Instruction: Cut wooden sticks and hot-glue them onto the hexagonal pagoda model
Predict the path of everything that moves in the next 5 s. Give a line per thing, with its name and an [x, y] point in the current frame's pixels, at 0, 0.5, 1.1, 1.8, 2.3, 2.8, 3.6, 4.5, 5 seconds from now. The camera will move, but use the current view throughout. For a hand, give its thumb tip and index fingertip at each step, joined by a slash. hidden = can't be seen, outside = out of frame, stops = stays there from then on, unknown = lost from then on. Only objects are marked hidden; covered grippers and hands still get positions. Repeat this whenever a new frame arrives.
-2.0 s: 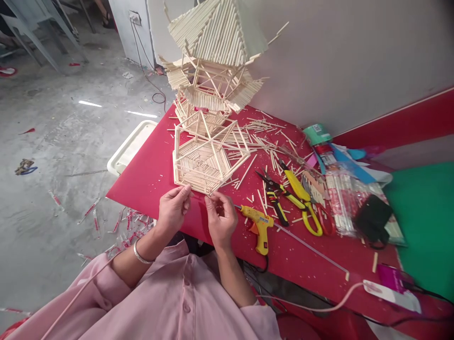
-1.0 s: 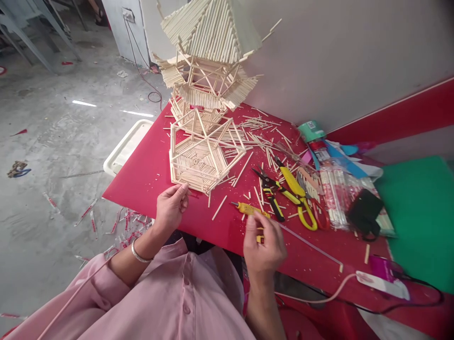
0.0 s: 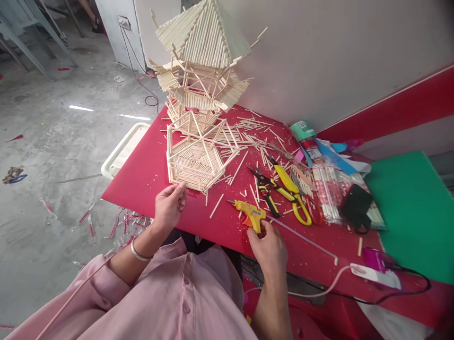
yellow hot glue gun: [253, 214] [253, 215] [253, 214] [253, 215] [248, 213] [248, 213] [253, 213] [264, 218] [264, 218]
long wooden stick: [182, 189] [183, 189] [183, 189] [184, 188] [188, 193] [187, 194] [192, 197] stops
left hand: [188, 183]/[186, 192] [188, 183]/[186, 192] [188, 183]/[186, 191] [187, 184]/[186, 192] [186, 188]/[182, 194] [186, 191]/[184, 194] [194, 196]/[189, 198] [196, 197]/[191, 199] [192, 196]/[188, 198]
right hand: [252, 228]/[257, 222] [252, 227]/[257, 221] [252, 228]/[257, 221] [253, 228]/[257, 222] [230, 181]/[231, 181] [228, 180]/[228, 179] [255, 225]/[258, 219] [247, 192]/[242, 191] [245, 193]/[240, 193]

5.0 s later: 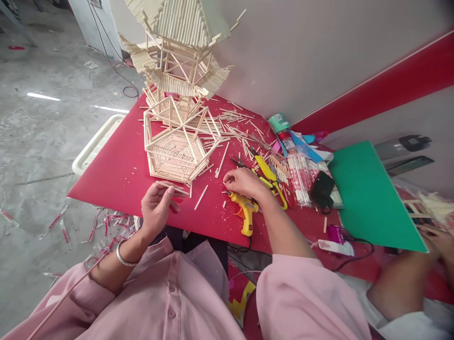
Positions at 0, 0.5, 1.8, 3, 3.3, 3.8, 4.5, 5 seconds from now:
yellow hot glue gun: [246, 206] [246, 206] [246, 206] [246, 205] [246, 205] [252, 211] [221, 206] [220, 205]
long wooden stick: [173, 188] [173, 190] [178, 194] [183, 197] [183, 197] [183, 195] [177, 198] [175, 199]
short wooden stick piece: hidden [235, 170] [193, 197] stops
left hand: [173, 188]/[170, 191] [175, 189]/[173, 191] [188, 199]/[179, 192] [194, 203]/[188, 202] [194, 202]/[187, 201] [196, 203]/[188, 203] [180, 197]/[183, 199] [178, 198]/[183, 201]
right hand: [228, 184]/[223, 183] [228, 181]/[225, 179] [195, 200]/[194, 199] [240, 216]/[250, 213] [244, 218]/[248, 213] [245, 225]/[244, 221] [216, 212]/[222, 211] [217, 212]/[223, 208]

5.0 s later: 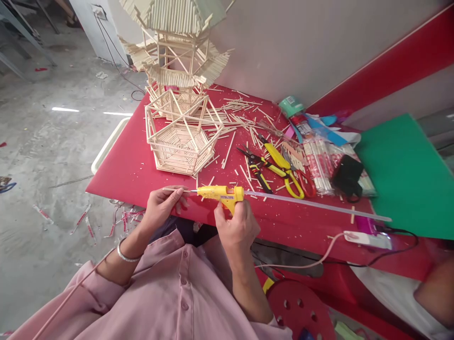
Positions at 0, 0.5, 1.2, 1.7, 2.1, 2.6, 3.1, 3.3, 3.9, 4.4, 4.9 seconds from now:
yellow hot glue gun: [226, 195] [227, 195] [227, 196] [247, 200] [236, 192] stops
short wooden stick piece: [199, 192] [199, 192] [199, 192] [199, 192] [199, 192] [199, 192] [201, 195] [208, 190] [192, 192] [190, 187] [187, 188]
left hand: [183, 189]/[189, 192] [183, 189]/[189, 192] [182, 189]/[188, 192] [180, 188]/[183, 192] [180, 188]/[184, 194] [175, 187]/[182, 192] [175, 188]/[182, 194] [176, 188]/[182, 195] [176, 186]/[184, 196] [175, 182]/[181, 195] [174, 182]/[180, 196]
right hand: [224, 201]/[230, 198] [226, 203]/[230, 199] [227, 203]/[231, 198] [236, 207]/[245, 207] [227, 198]/[242, 197] [202, 194]/[202, 195] [207, 198]/[204, 200] [207, 197]/[203, 192] [195, 187]/[193, 187] [191, 181]/[192, 185] [188, 183]/[189, 187]

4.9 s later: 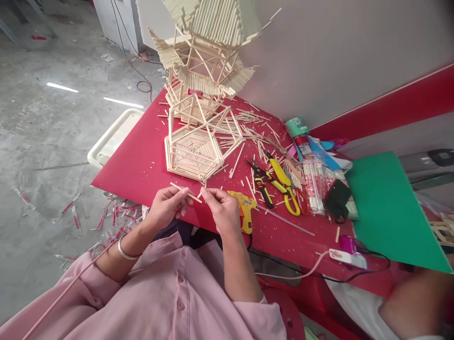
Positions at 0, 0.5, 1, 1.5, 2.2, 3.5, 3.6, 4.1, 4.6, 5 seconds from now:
right hand: [202, 189]/[199, 193] [201, 189]/[198, 194] [207, 186]/[207, 204] [202, 190]/[198, 193] [204, 194]/[200, 195] stops

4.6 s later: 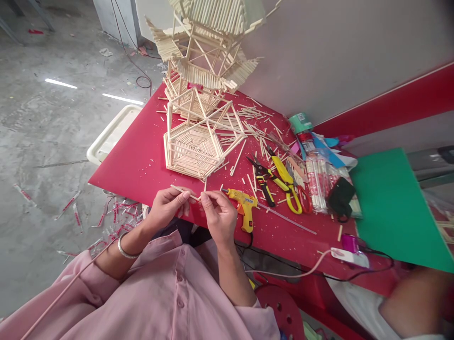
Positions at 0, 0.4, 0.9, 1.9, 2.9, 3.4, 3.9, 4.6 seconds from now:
right hand: [204, 195]/[200, 195] [203, 195]/[200, 195] [204, 195]/[200, 195] [212, 195]/[201, 195] [213, 195]/[202, 194] [214, 195]/[203, 194] [237, 194]/[232, 190] [247, 217]/[252, 209]

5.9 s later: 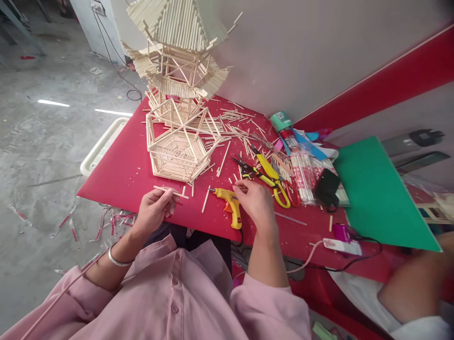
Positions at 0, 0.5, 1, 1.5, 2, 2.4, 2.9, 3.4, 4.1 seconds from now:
long wooden stick: [171, 192] [171, 193] [175, 203] [178, 209] stops
short wooden stick piece: [184, 190] [183, 192] [188, 203] hidden hidden hidden hidden hidden [188, 213]
short wooden stick piece: hidden [230, 179] [193, 193] [175, 202] [172, 201] [173, 201] [172, 201] [172, 201] [198, 195]
left hand: [174, 190]/[177, 199] [173, 191]/[179, 199] [177, 200]/[181, 209] [181, 209]/[184, 217] [180, 208]/[183, 216] [181, 208]/[182, 216] [181, 208]/[183, 216] [181, 208]/[183, 216] [178, 205]/[180, 215]
right hand: [235, 187]/[233, 187] [234, 182]/[230, 180] [195, 190]/[195, 192] [176, 198]/[175, 198] [174, 197]/[173, 196] [175, 199]/[174, 196] [176, 197]/[174, 198] [176, 197]/[174, 198] [202, 193]/[201, 193]

